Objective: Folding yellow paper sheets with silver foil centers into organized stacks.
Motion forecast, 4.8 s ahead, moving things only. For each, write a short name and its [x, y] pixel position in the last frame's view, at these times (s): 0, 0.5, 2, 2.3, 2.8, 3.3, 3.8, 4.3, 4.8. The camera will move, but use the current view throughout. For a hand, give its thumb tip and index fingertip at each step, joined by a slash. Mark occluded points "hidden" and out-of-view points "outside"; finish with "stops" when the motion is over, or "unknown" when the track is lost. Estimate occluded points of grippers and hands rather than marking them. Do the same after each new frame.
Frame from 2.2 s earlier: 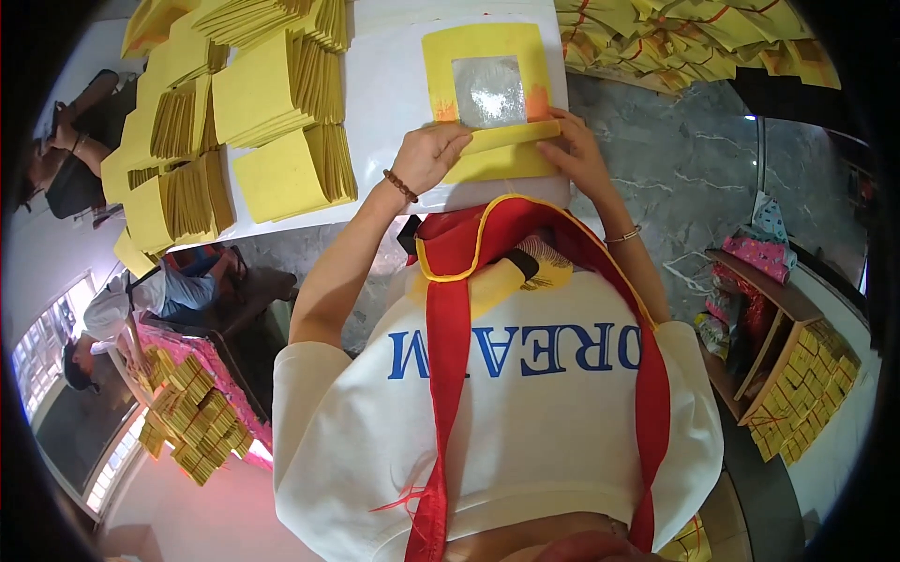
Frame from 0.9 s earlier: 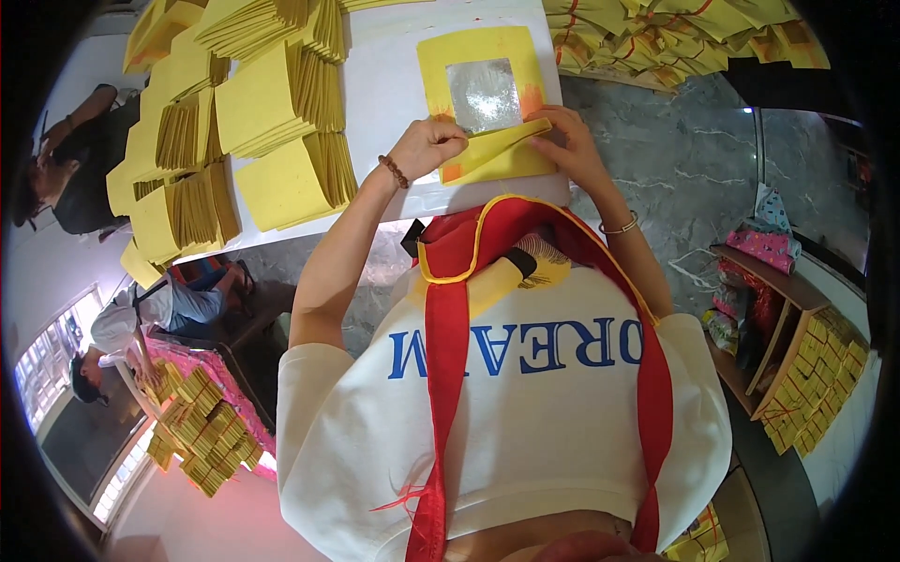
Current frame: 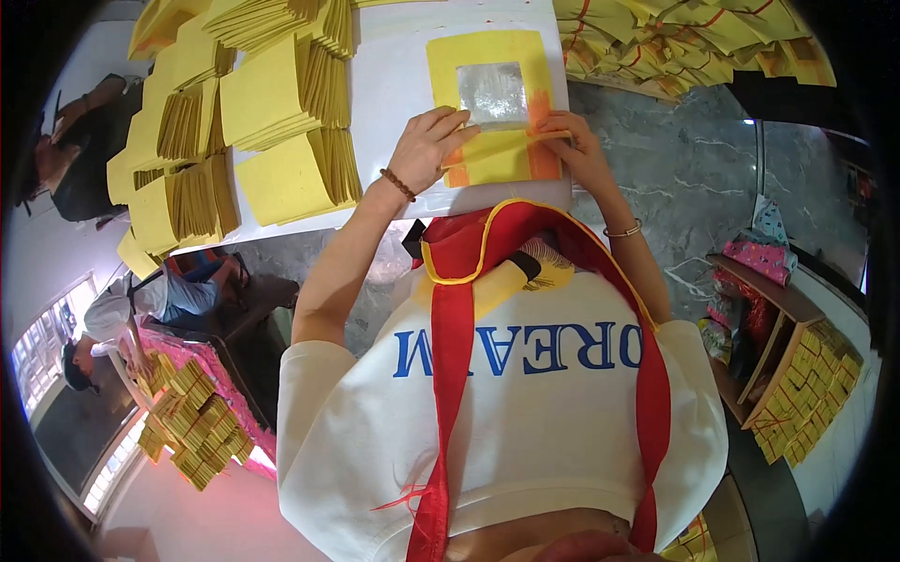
yellow paper sheets with silver foil: [491, 98] [491, 129] [493, 107] [491, 104] [489, 104] [484, 107] [255, 209] [296, 178] [285, 174]
left hand: [453, 151]/[475, 128] [454, 175]/[471, 155] [519, 132]/[510, 93] [505, 128]/[504, 93] [509, 148]/[496, 98] [499, 128]/[504, 95] [276, 220]/[271, 192] [302, 203]/[312, 166] [310, 212]/[314, 161]
right hand: [545, 143]/[541, 126] [544, 170]/[532, 152] [533, 118]/[538, 96] [498, 129]/[506, 93] [497, 125]/[507, 93] [556, 78]/[538, 61] [606, 86]/[570, 75] [594, 94]/[566, 87] [532, 125]/[528, 102]

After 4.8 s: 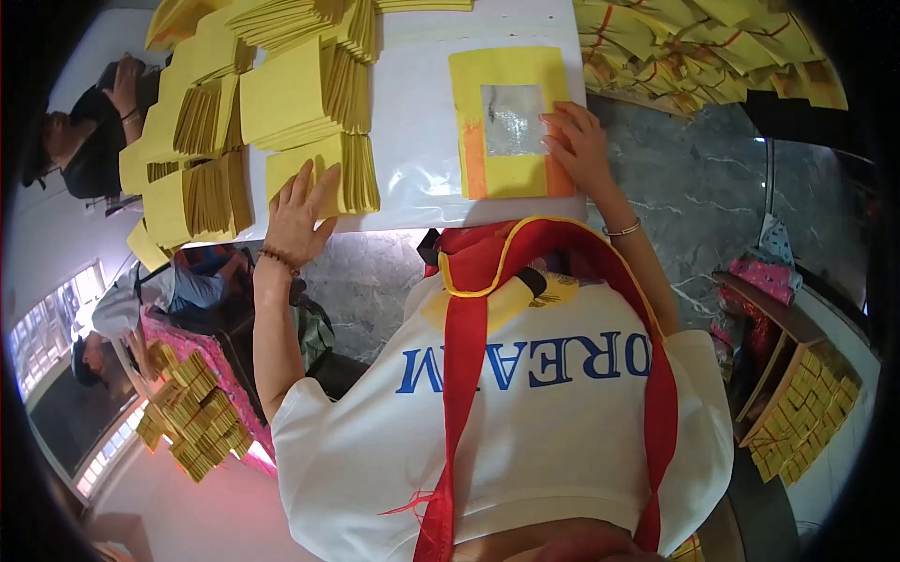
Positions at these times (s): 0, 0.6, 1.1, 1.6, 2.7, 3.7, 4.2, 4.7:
left hand: [325, 217]/[331, 166] [500, 193]/[508, 173] [494, 157]/[492, 154] [491, 155]/[490, 154] [485, 147]/[486, 152] [508, 163]/[507, 159] [504, 153]/[502, 153] [514, 152]/[522, 140]
right hand: [549, 140]/[546, 117] [554, 132]/[547, 124] [563, 127]/[552, 127] [562, 127]/[552, 127] [557, 160]/[551, 133] [555, 157]/[550, 137] [561, 158]/[553, 132] [555, 152]/[552, 131]

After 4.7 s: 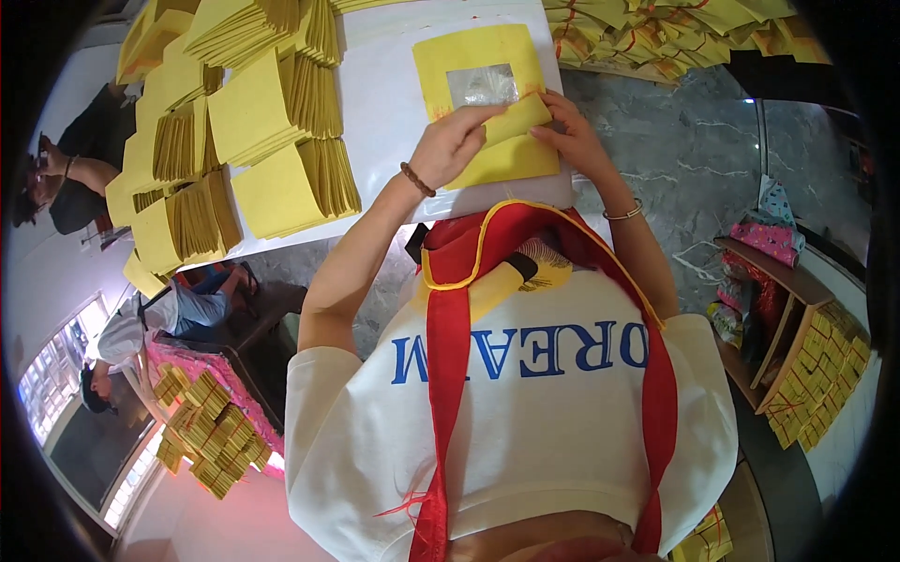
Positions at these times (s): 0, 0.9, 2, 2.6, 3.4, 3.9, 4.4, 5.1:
yellow paper sheets with silver foil: [484, 98] [485, 98] [485, 95] [489, 132] [491, 105] stops
left hand: [490, 136]/[498, 122] [500, 182]/[526, 144] [445, 144]/[460, 118] [448, 180]/[461, 162] [453, 115]/[447, 121] [484, 114]/[475, 78] [507, 132]/[502, 98] [492, 139]/[512, 98]
right hand: [535, 131]/[530, 109] [537, 133]/[533, 112] [538, 123]/[532, 100] [543, 166]/[532, 149] [529, 124]/[534, 91] [527, 122]/[532, 91] [512, 126]/[517, 91] [524, 114]/[526, 79]

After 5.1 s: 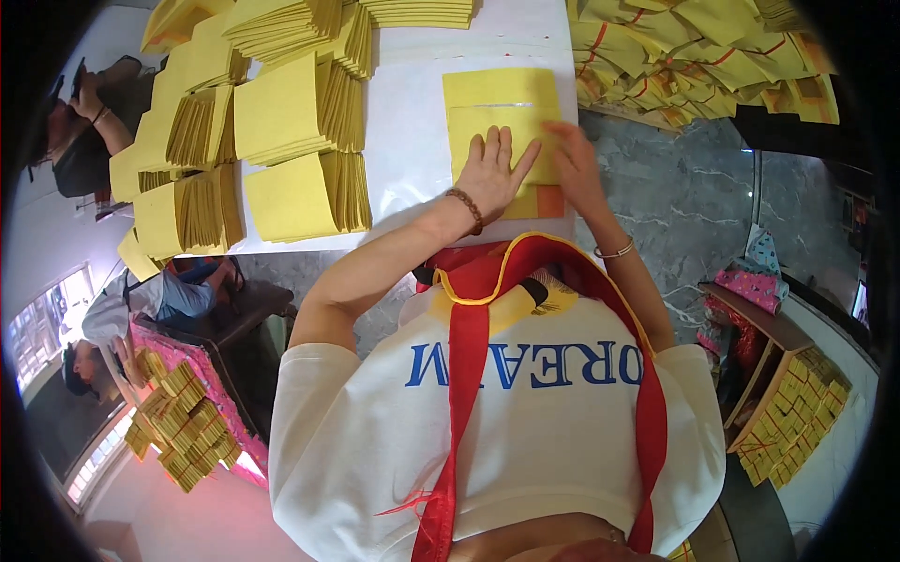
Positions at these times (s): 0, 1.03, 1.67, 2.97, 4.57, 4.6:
yellow paper sheets with silver foil: [505, 145] [310, 201] [312, 198] [296, 194] stops
left hand: [504, 174]/[529, 137] [306, 223]/[318, 192] [314, 222]/[330, 185] [466, 196]/[463, 154] [451, 137]/[449, 94] [458, 137]/[454, 90]
right hand: [538, 154]/[543, 120] [577, 129]/[563, 119] [573, 130]/[561, 120] [564, 140]/[565, 123] [554, 132]/[547, 115] [556, 131]/[548, 115]

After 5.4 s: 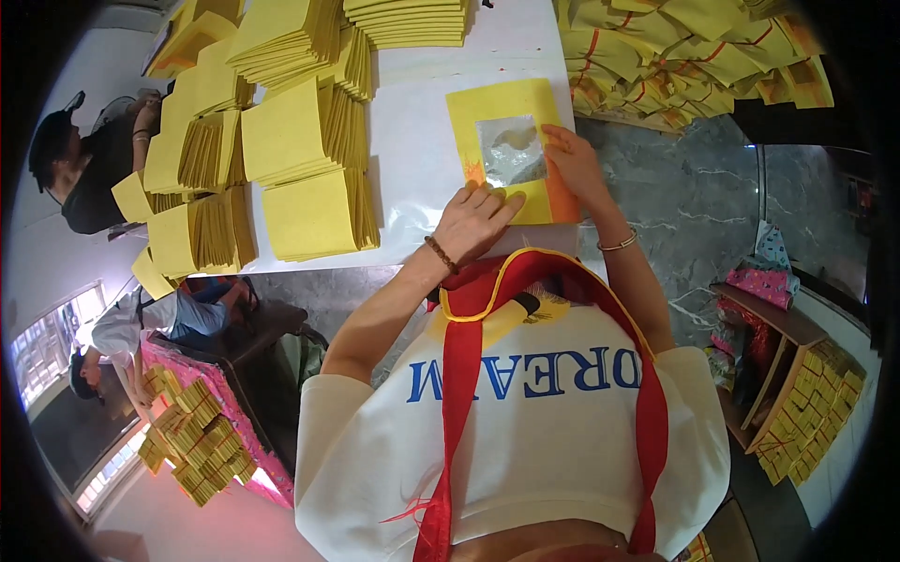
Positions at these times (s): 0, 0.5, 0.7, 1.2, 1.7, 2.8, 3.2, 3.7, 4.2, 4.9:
yellow paper sheets with silver foil: [510, 150] [511, 153] [508, 150] [509, 153] [508, 152] [508, 150] [502, 188] [508, 174] stops
left hand: [500, 224]/[518, 199] [512, 218]/[516, 201] [509, 205]/[509, 195] [504, 196]/[503, 195] [503, 191]/[502, 191] [466, 187]/[484, 171] [462, 228]/[476, 211] [470, 184]/[463, 178] [470, 184]/[450, 157] [519, 195]/[520, 157]
right hand: [546, 148]/[542, 130] [553, 146]/[551, 138] [581, 155]/[562, 156] [567, 163]/[557, 156] [567, 162]/[557, 152] [557, 182]/[549, 157] [553, 225]/[540, 205] [547, 183]/[560, 150] [539, 183]/[544, 162] [497, 204]/[496, 168]

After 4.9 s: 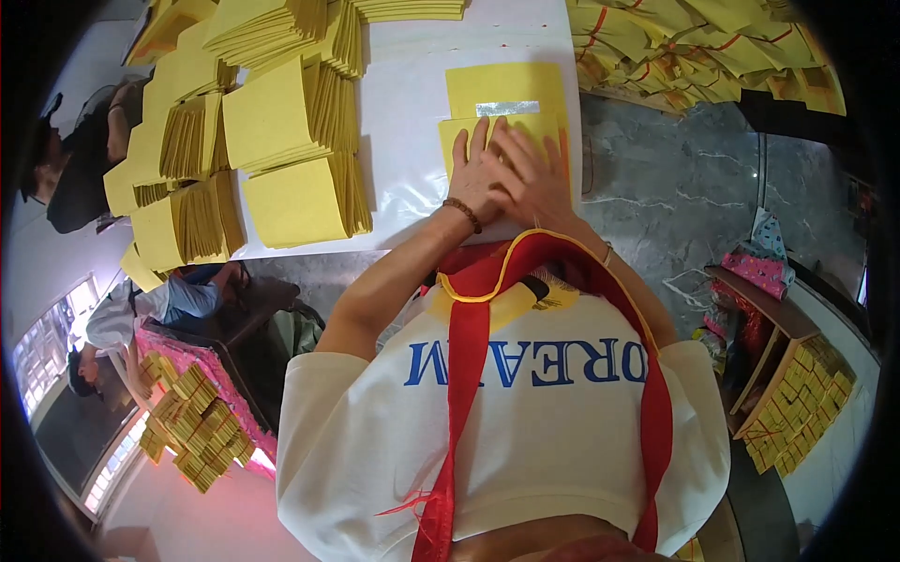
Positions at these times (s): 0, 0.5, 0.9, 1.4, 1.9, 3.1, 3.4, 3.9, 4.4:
yellow paper sheets with silver foil: [501, 155] [499, 155] [486, 152] [502, 154] [283, 212] [313, 199] [302, 205] [288, 202] [288, 202]
yellow paper sheets with silver foil: [506, 107] [506, 107] [506, 107] [506, 107] [506, 107] [506, 107] [506, 107] [511, 137] [519, 134]
left hand: [518, 176]/[520, 137] [499, 174]/[483, 131] [495, 195]/[501, 150] [493, 180]/[502, 145] [277, 235]/[278, 209] [315, 246]/[306, 193] [321, 236]/[305, 195] [457, 183]/[467, 158] [447, 166]/[456, 124]
right hand: [495, 186]/[495, 149] [491, 180]/[495, 140] [505, 159]/[523, 117] [593, 123]/[589, 105] [586, 138]/[580, 124] [572, 140]/[565, 130] [574, 143]/[568, 132] [570, 143]/[569, 129] [560, 135]/[555, 122]

